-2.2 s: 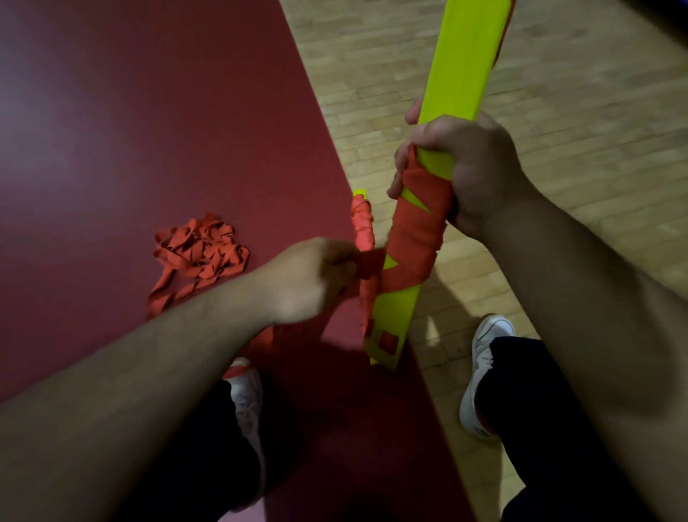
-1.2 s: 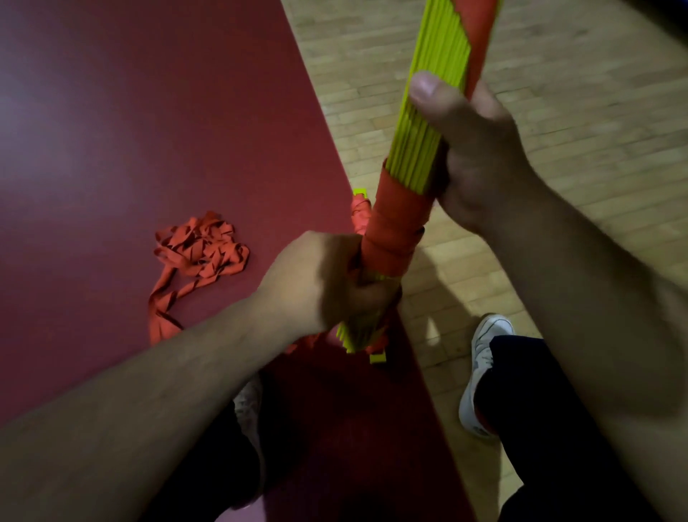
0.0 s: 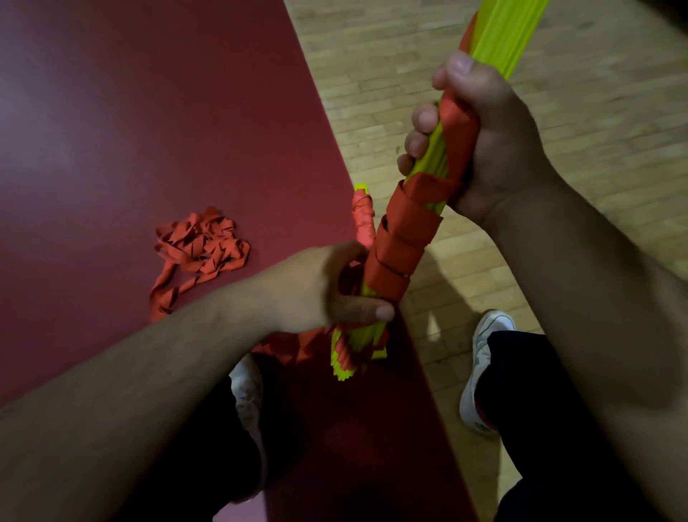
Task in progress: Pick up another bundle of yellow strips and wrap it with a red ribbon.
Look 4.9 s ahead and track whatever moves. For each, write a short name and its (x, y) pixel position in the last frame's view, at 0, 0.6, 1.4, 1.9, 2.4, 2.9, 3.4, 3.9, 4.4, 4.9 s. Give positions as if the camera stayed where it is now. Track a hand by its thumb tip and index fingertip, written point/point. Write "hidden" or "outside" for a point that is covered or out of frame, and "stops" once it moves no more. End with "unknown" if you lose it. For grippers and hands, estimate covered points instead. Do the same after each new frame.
bundle of yellow strips: (432, 167) (438, 150) (436, 146) (427, 144) (441, 134) (417, 138) (432, 134) (438, 139) (438, 127) (443, 137)
long red ribbon: (382, 269) (368, 248) (370, 246) (367, 257) (351, 264) (373, 254) (389, 263) (382, 265) (382, 266) (373, 269)
left hand: (395, 312)/(376, 281) (361, 282)/(350, 272) (380, 262)/(352, 265) (386, 295)/(363, 282) (368, 283)/(339, 284) (392, 284)/(353, 266) (401, 299)/(374, 284) (378, 285)/(359, 282) (391, 299)/(374, 288) (381, 295)/(366, 288)
right hand: (440, 69)/(433, 91) (455, 56)/(460, 76) (425, 91)/(430, 104) (441, 57)/(432, 64) (426, 95)/(428, 96) (387, 83)/(419, 88) (416, 57)/(415, 72) (425, 95)/(439, 96) (447, 47)/(437, 63) (422, 90)/(424, 98)

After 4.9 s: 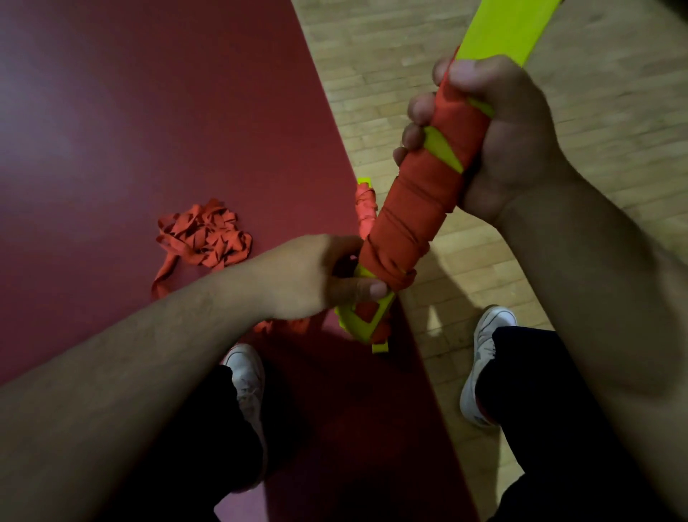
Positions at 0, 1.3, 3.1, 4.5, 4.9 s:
bundle of yellow strips: (457, 127) (455, 106) (454, 108) (423, 100) (454, 75)
long red ribbon: (382, 260) (375, 252) (381, 265) (381, 257) (347, 238)
left hand: (390, 287)/(374, 280) (371, 293)/(365, 260) (401, 304)/(390, 285) (386, 294)/(355, 279) unknown
right hand: (437, 78)/(438, 87) (437, 68)/(434, 51) (429, 64)/(422, 68) (393, 90)/(412, 59) (453, 41)/(399, 49)

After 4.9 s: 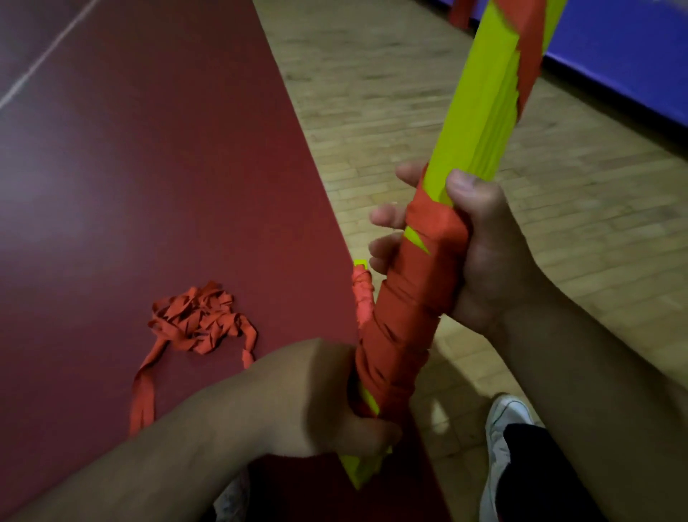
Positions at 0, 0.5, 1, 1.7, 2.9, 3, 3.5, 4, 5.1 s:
bundle of yellow strips: (443, 205) (432, 235) (441, 244) (446, 212) (441, 206) (434, 206) (362, 243) (315, 288) (353, 281)
long red ribbon: (346, 337) (308, 314) (273, 321) (277, 290) (265, 231) (252, 221) (265, 210) (275, 198) (250, 217)
right hand: (440, 180)/(391, 180) (382, 253)/(378, 231) (366, 257)/(374, 203) (400, 214)/(414, 159) (451, 178)/(433, 183) (449, 178)/(430, 181) (398, 233)/(362, 256) (311, 369)/(344, 289) (345, 318)/(364, 292)

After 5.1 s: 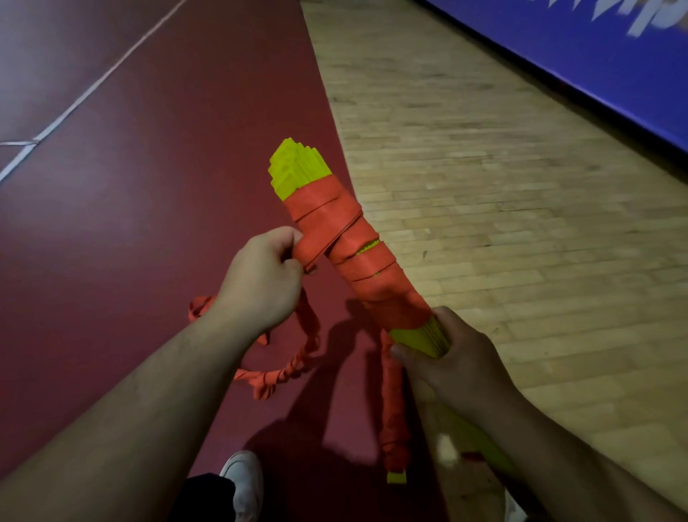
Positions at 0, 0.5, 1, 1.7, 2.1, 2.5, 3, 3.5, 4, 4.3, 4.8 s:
bundle of yellow strips: (400, 312) (406, 316) (383, 347) (411, 326) (413, 323) (391, 340) (375, 323) (404, 316) (411, 316) (391, 328) (372, 322)
long red ribbon: (314, 242) (336, 230) (332, 256) (346, 254) (357, 242) (345, 259) (323, 243) (336, 251) (335, 245) (338, 253) (335, 257)
left hand: (288, 264)/(308, 263) (320, 222)/(325, 262) (339, 240)/(356, 276) (344, 254)/(337, 284) (348, 238)/(342, 272) (354, 258)/(366, 276) (333, 225)/(341, 272) (350, 259)/(314, 288) (319, 249)/(314, 282) (341, 247)/(347, 265) (337, 235)/(336, 264)
right hand: (391, 347)/(409, 323) (392, 348)/(400, 331) (397, 374)/(372, 391) (399, 354)/(403, 319) (396, 358)/(391, 325) (407, 393)/(378, 385) (346, 391)/(372, 314) (393, 353)/(400, 309) (397, 356)/(404, 317) (403, 409)/(373, 372) (343, 373)/(376, 309)

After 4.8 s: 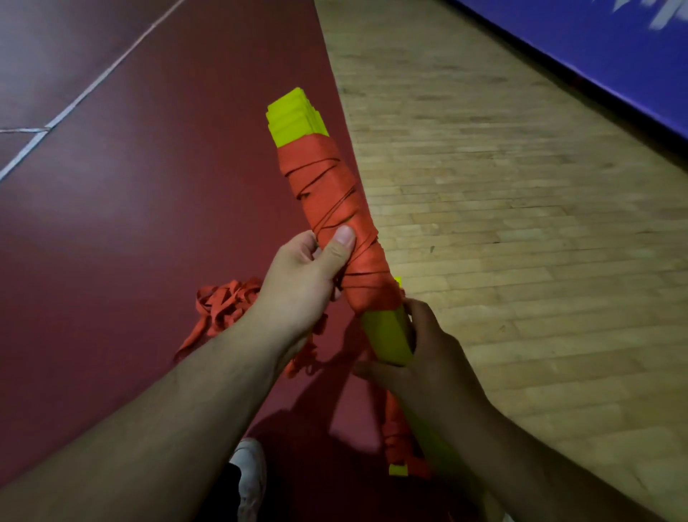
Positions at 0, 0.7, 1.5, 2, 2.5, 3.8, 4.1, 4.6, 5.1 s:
bundle of yellow strips: (382, 314) (425, 302) outside hidden hidden (466, 211) (372, 227) (255, 243) (305, 255)
long red ribbon: (346, 248) (363, 248) outside hidden hidden (211, 122) (259, 189) (206, 190) (219, 176)
left hand: (349, 226)/(347, 255) (348, 262)/(344, 260) outside unknown
right hand: (351, 364)/(385, 302) (407, 333)/(429, 300) outside unknown

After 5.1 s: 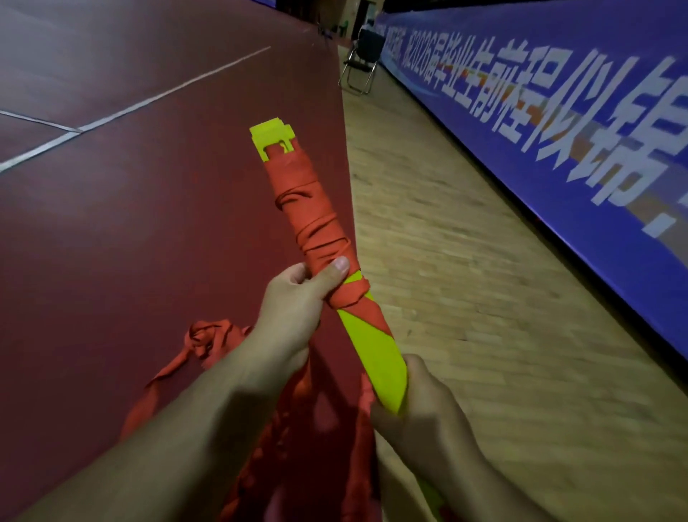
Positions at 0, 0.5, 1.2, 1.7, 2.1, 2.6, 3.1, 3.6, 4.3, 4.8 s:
bundle of yellow strips: (368, 328) (388, 337) (384, 344) (379, 346) (367, 335) (371, 339) (364, 333) (377, 337) (367, 329) (378, 337)
long red ribbon: (331, 264) (373, 298) (365, 300) (362, 305) (356, 299) (362, 309) (351, 301) (369, 304) (358, 303) (365, 308)
left hand: (350, 264)/(347, 276) (379, 297)/(389, 300) (373, 310)/(368, 310) (372, 328)/(381, 315) (375, 315)/(366, 329) (383, 326)/(368, 337) (367, 306)/(358, 319) (371, 315)/(366, 327) (365, 309)/(350, 322) (366, 324)/(367, 325)
right hand: (359, 405)/(381, 360) (414, 454)/(379, 424) (374, 422)/(384, 395) (407, 456)/(373, 422) (369, 404)/(383, 362) (391, 442)/(370, 421) (346, 411)/(375, 358) (382, 430)/(371, 405) (373, 404)/(382, 384) (390, 428)/(373, 412)

